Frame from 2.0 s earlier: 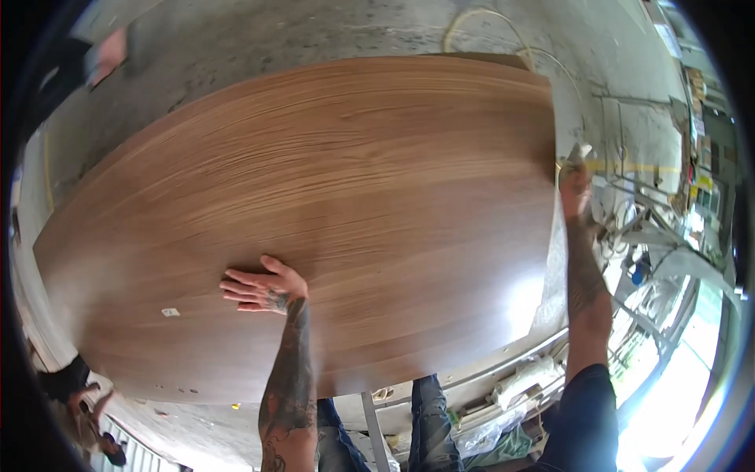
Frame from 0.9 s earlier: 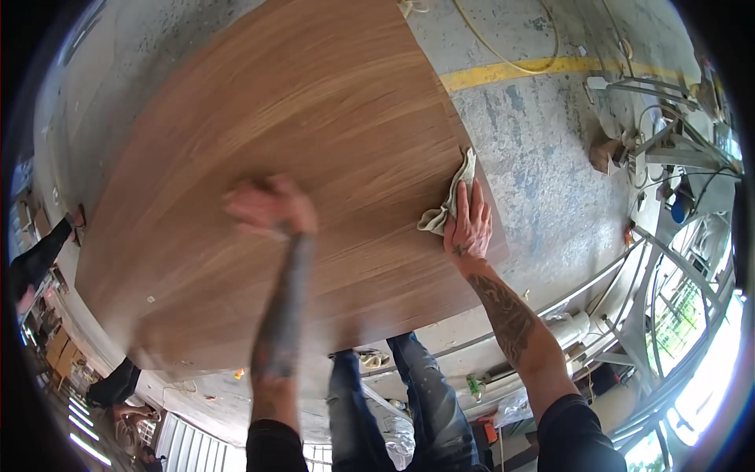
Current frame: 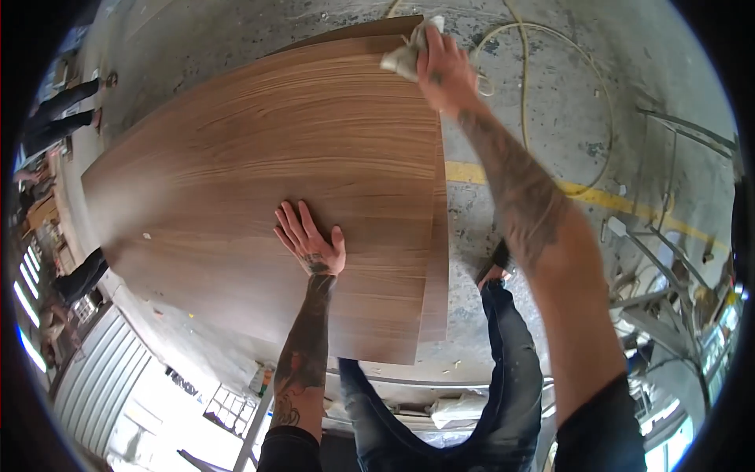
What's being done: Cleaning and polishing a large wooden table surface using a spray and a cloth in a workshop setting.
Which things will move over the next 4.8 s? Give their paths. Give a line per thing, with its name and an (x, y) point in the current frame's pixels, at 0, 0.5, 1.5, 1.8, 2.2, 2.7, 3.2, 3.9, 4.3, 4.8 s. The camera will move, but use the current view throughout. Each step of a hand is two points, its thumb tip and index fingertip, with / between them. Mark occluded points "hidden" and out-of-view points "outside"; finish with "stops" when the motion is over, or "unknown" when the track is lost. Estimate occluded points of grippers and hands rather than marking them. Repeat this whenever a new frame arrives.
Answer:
off-white wiping cloth: (412, 51) (576, 295) hidden hidden hidden hidden (104, 100) (115, 140) (132, 131) (111, 156)
left hand: (339, 223)/(301, 200) (332, 215)/(296, 200) (448, 44)/(414, 56) (405, 59)/(398, 80) (423, 51)/(423, 98) (212, 48)/(227, 67) (247, 7)/(272, 18) (193, 181)/(230, 168) (192, 178)/(230, 168) (188, 179)/(225, 174)
right hand: (423, 58)/(432, 32) (577, 293)/(578, 289) (662, 176)/(658, 190) (640, 43)/(641, 59) unknown

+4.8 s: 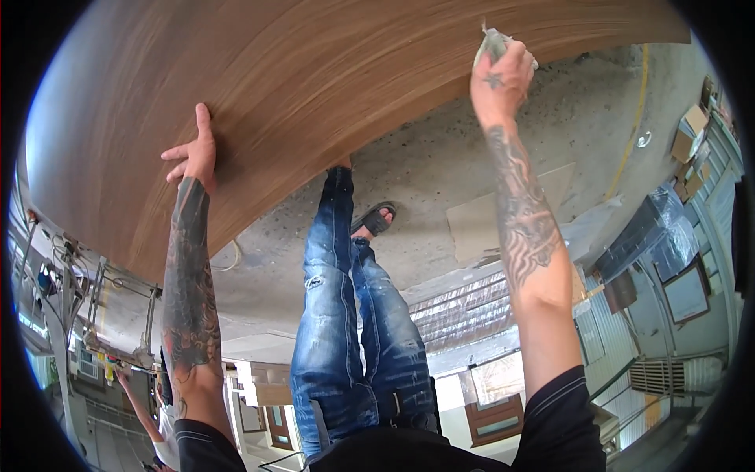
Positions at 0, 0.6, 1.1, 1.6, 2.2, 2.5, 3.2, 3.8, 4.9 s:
off-white wiping cloth: (498, 50) (381, 57) (498, 72) (479, 54) (290, 226) (451, 225) (278, 317) (219, 322) (199, 343)
left hand: (190, 110)/(151, 171) (201, 100)/(160, 156) (197, 99)/(157, 156) (191, 103)/(153, 157) (259, 192)/(241, 169) (308, 307)/(303, 299) (302, 354)/(307, 342) (295, 404)/(298, 391) (125, 384)/(124, 378)
right hand: (457, 53)/(470, 50) (373, 83)/(384, 62) (500, 64)/(517, 63) (425, 80)/(459, 42) (292, 226)/(282, 211) (453, 223)/(447, 204) (270, 327)/(259, 308) (215, 328)/(212, 314) (179, 331)/(183, 334)

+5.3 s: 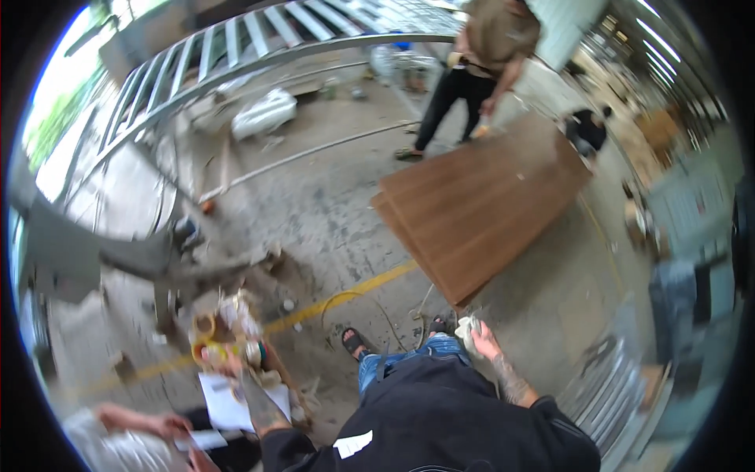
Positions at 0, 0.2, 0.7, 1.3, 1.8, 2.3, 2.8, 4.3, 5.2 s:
off-white wiping cloth: (468, 332) (460, 329) (432, 300) (457, 310) (439, 307) (436, 311) (432, 307) (408, 322) (556, 361)
plastic bottle with yellow label: (219, 354) (219, 347) (321, 313) (449, 336) (450, 329) (448, 336) (399, 350) (220, 353) (256, 351)
left hand: (225, 257)/(205, 260) (256, 271)/(233, 269) (318, 318)/(305, 303) (431, 349)/(418, 325) (425, 344)/(410, 318) (423, 350)/(408, 326) (403, 352)/(391, 330) (253, 319)/(241, 317) (453, 311)/(442, 304)
right hand: (470, 330)/(477, 320) (462, 329)/(470, 319) (447, 300)/(441, 292) (465, 311)/(456, 294) (457, 297)/(441, 297) (454, 298)/(438, 300) (448, 296)/(430, 297) (419, 312)/(405, 314) (565, 362)/(561, 354)

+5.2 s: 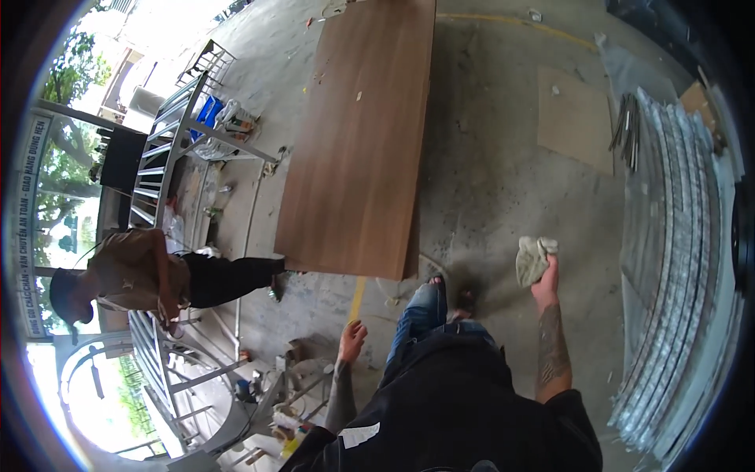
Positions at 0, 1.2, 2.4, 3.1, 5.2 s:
off-white wiping cloth: (534, 260) (490, 48) (477, 25) (393, 27) (413, 87)
left hand: (363, 327)/(359, 320) (383, 240)/(389, 246) (440, 119)/(439, 128) (477, 177)/(487, 178) (407, 143)/(395, 171)
right hand: (549, 250)/(536, 243) (494, 36)/(489, 39) (479, 14)/(475, 21) (396, 17)/(391, 21) (426, 87)/(413, 83)

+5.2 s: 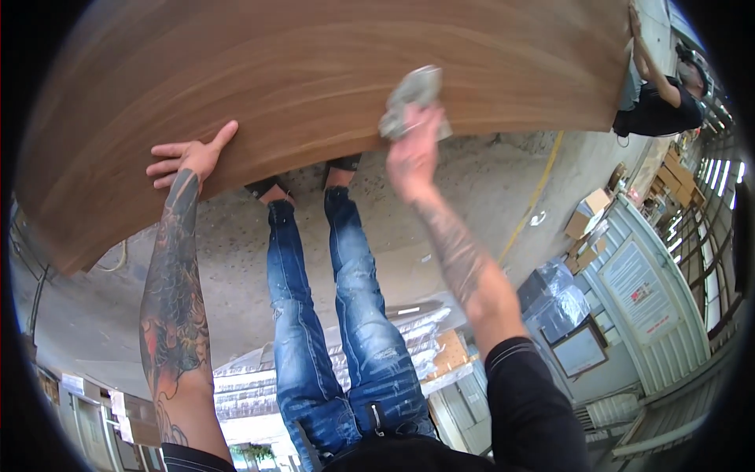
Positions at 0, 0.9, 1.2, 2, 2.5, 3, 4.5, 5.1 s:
off-white wiping cloth: (413, 101) (451, 101) (342, 117) (386, 113) (350, 107) (389, 105) (373, 133) (331, 123)
left hand: (237, 125)/(157, 149) (227, 116)/(146, 144) (210, 111)/(131, 135) (201, 82)/(137, 121) (227, 98)/(149, 116) (215, 109)/(140, 126) unknown
right hand: (409, 135)/(421, 105) (453, 133)/(432, 107) (376, 137)/(343, 125) (401, 143)/(368, 116) (370, 140)/(336, 110) (376, 133)/(380, 106) (346, 148)/(376, 136) (316, 151)/(338, 131)

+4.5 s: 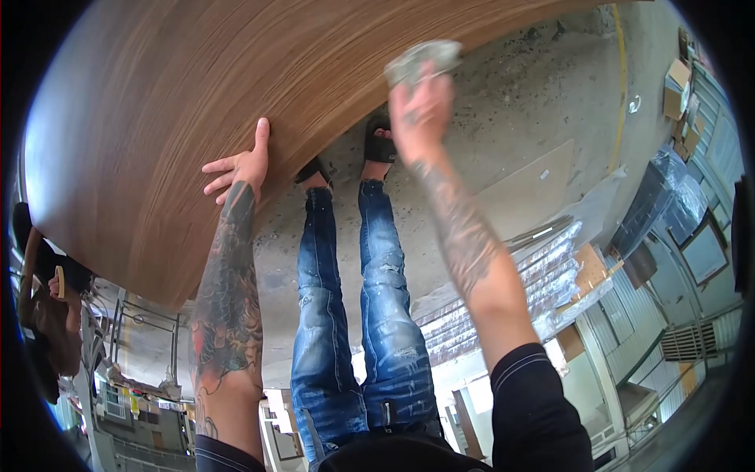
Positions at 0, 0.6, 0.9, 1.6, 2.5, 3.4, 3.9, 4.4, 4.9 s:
off-white wiping cloth: (421, 64) (373, 73) (340, 98) (444, 65) (482, 49) (409, 43) (372, 44) (318, 64) (158, 253)
right hand: (403, 89)/(426, 64) (375, 106)/(383, 77) (356, 111)/(365, 89) (427, 82)/(443, 70) (446, 57)/(460, 40) (367, 46)/(365, 27) (382, 62)/(371, 40) (321, 84)/(302, 53) (173, 253)/(151, 255)

